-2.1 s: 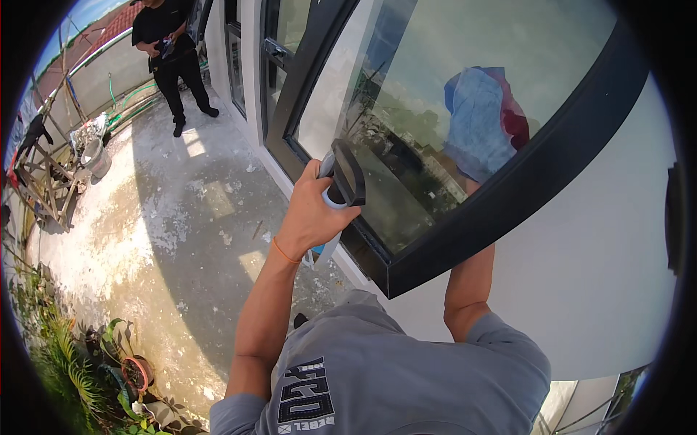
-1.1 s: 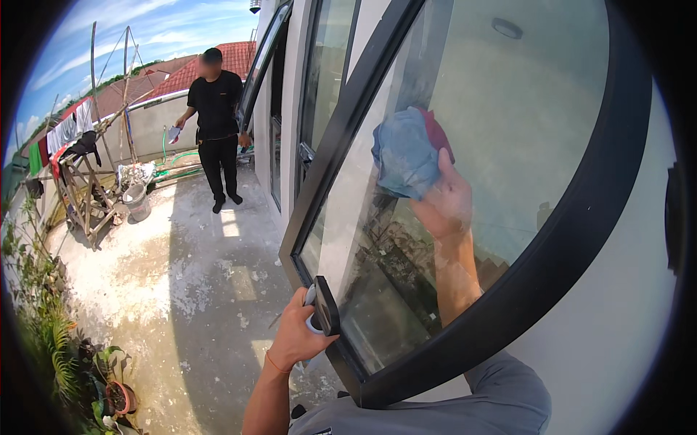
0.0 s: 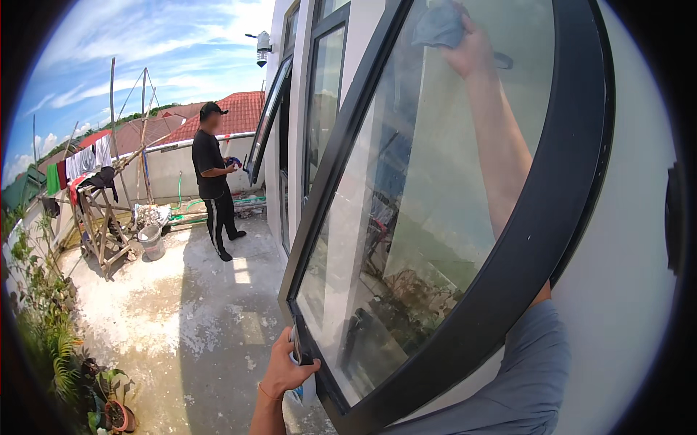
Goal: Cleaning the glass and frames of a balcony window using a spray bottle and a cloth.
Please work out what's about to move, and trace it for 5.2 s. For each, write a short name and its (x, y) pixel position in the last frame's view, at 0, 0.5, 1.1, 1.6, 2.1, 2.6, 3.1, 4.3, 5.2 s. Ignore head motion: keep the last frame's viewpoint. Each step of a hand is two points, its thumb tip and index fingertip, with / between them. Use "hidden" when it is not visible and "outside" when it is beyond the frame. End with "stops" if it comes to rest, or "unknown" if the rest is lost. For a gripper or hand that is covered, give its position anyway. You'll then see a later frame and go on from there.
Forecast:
white spray bottle with black trigger: (302, 375) (309, 371) (311, 367) (314, 368) (315, 369) (324, 363) (315, 367) stops
blue and red cloth: (440, 26) (435, 12) (442, 3) (432, 16) (419, 34) (336, 285) (345, 231) (395, 182) (341, 324)
black-framed glass window sash: (436, 196) (432, 193) (438, 216) (426, 230) (429, 232) (433, 238) (422, 230) (450, 211) (425, 231)
left hand: (318, 359)/(311, 351) (325, 359)/(319, 345) (328, 357)/(317, 347) (329, 358)/(317, 349) (330, 359)/(322, 351) (336, 367)/(328, 357) (339, 371)/(327, 352) (334, 370)/(330, 359) (337, 374)/(329, 360)
right hand: (463, 16)/(447, 2) (442, 2)/outside outside unknown

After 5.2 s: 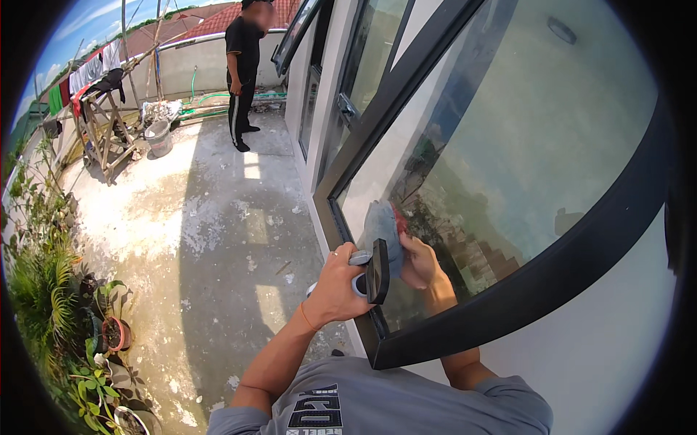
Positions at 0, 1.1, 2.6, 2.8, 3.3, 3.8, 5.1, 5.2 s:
white spray bottle with black trigger: (357, 285) (359, 288) (347, 294) (337, 292) (361, 291) (394, 275) (424, 272) (424, 274)
blue and red cloth: (383, 234) (576, 164) (348, 214) (349, 223) (412, 379) (394, 383) (393, 389) (394, 390)
black-framed glass window sash: (501, 152) (479, 220) (472, 209) (474, 207) (488, 200) (476, 180) (496, 160) (496, 160)
left hand: (379, 294)/(369, 276) (369, 291)/(362, 275) (361, 299)/(356, 286) (354, 301)/(349, 291) (375, 297)/(372, 289) (407, 268)/(403, 260) (436, 257)/(434, 248) (436, 259)/(433, 252)
right hand: (402, 230)/(383, 219) (563, 163)/(545, 150) (356, 209)/(347, 194) (362, 230)/(350, 224) (434, 351)/(420, 351) (411, 371)/(401, 379) (412, 383)/(401, 390) (412, 383)/(401, 390)

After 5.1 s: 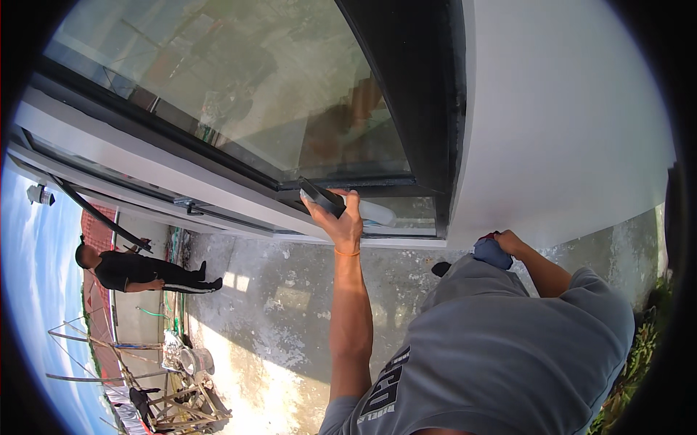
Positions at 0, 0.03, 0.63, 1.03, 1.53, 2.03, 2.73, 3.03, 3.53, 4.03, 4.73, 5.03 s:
white spray bottle with black trigger: (363, 211) (365, 212) (364, 227) (372, 325) (379, 334) (378, 322) (459, 278) (461, 282) (460, 271) (488, 280) (428, 268) (406, 278)
blue and red cloth: (491, 252) (492, 252) (487, 253) (451, 248) (365, 323) (347, 322) (391, 320) (389, 344) (395, 342) (401, 341) (335, 240) (359, 250)
black-framed glass window sash: (256, 71) (256, 71) (293, 93) (310, 92) stops
left hand: (350, 190)/(337, 188) (352, 191)/(342, 191) (399, 222)/(385, 213) (379, 310)/(356, 303) (383, 330)/(369, 325) (363, 314)/(357, 315) (393, 323)/(382, 314) (387, 345)/(360, 353) (449, 389)/(446, 394) (397, 340)/(391, 340) (336, 238)/(337, 238) (358, 254)/(355, 245)
right hand: (494, 230)/(496, 243) (494, 231)/(496, 243) (490, 234)/(493, 243) (453, 242)/(455, 242) (359, 323)/(360, 327) (388, 328)/(359, 318) (443, 269)/(440, 241) (438, 272)/(437, 251) (446, 267)/(448, 254) (482, 266)/(483, 250) (418, 244)/(423, 224) (427, 250)/(427, 219)

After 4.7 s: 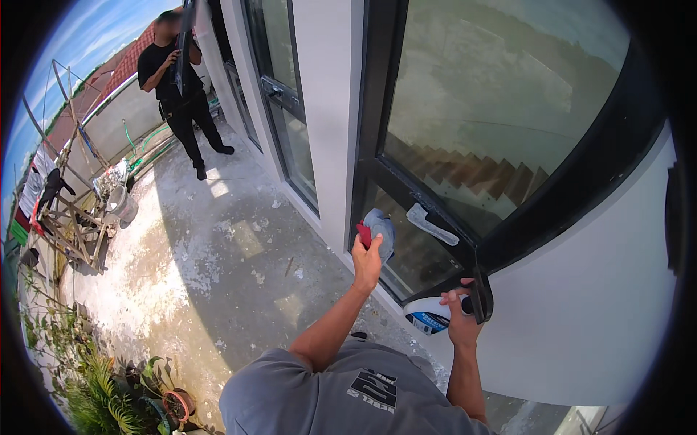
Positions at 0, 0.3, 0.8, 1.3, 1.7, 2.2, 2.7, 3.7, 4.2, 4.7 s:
white spray bottle with black trigger: (439, 312) (454, 303) (436, 304) (435, 311) (428, 311) (438, 316) (441, 319) (449, 316) (479, 363) outside
blue and red cloth: (376, 233) (379, 257) (413, 275) (403, 284) (401, 281) (387, 247) (469, 207) (501, 224) (425, 271) (413, 280)
left hand: (380, 232)/(377, 233) (378, 258)/(378, 250) (389, 274)/(410, 276) (391, 283)/(393, 281) (389, 281)/(391, 276) (400, 261)/(393, 249) (477, 224)/(475, 219) (494, 241)/(501, 229) (416, 271)/(421, 255) (411, 274)/(415, 268)
right hand: (450, 290)/(462, 281) (491, 294)/(497, 277) (486, 279)/(484, 274) (480, 282)/(475, 284) (472, 286)/(470, 289) (468, 294)/(466, 298) (465, 292)/(464, 298) (470, 295)/(470, 303) (504, 342)/(498, 344) outside

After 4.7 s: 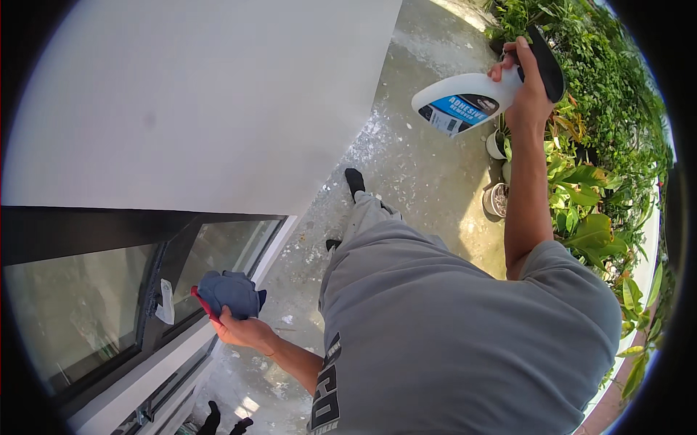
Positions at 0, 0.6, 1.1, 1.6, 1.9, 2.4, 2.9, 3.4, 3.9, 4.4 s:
white spray bottle with black trigger: (472, 99) (426, 119) (452, 123) (454, 143) (471, 131) (471, 136) (445, 123) (441, 102) (413, 143) (404, 143)
blue and red cloth: (229, 295) (346, 190) (450, 163) (448, 125) (448, 128) (448, 133) (449, 139) (441, 103) (418, 158) (416, 166)
left hand: (223, 306)/(217, 294) (337, 176)/(306, 159) (454, 136)/(434, 114) (458, 129)/(444, 132) (463, 132)/(447, 130) (468, 140)/(455, 123) (452, 110)/(434, 98) (453, 82)/(406, 68) (396, 119)/(386, 129) (395, 131)/(389, 138)
right hand: (523, 40)/(510, 43) (404, 96)/(412, 104) (445, 124)/(442, 119) (489, 104)/(461, 81) (485, 120)/(473, 101) (478, 121)/(469, 110) (470, 152)/(440, 128) (449, 128)/(446, 104) (436, 158)/(425, 139) (424, 158)/(414, 137)

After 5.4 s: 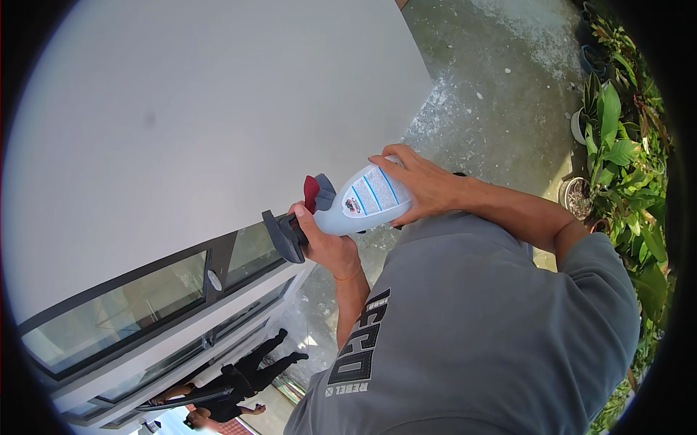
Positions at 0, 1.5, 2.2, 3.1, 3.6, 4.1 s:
white spray bottle with black trigger: (357, 203) (280, 284) (253, 282) (251, 293) (251, 287) (244, 290)
blue and red cloth: (319, 194) (254, 295) (228, 287) (224, 296) stops
left hand: (299, 209)/(299, 199) (252, 295)/(254, 297) (224, 291)/(229, 289) (217, 299)/(222, 297) (217, 293)/(224, 294) (221, 300)/(222, 297)
right hand: (401, 219)/(373, 154) (311, 272)/(271, 249) (282, 274)/(251, 249) (280, 289)/(268, 268) (278, 280)/(269, 261) (254, 282)/(256, 261)

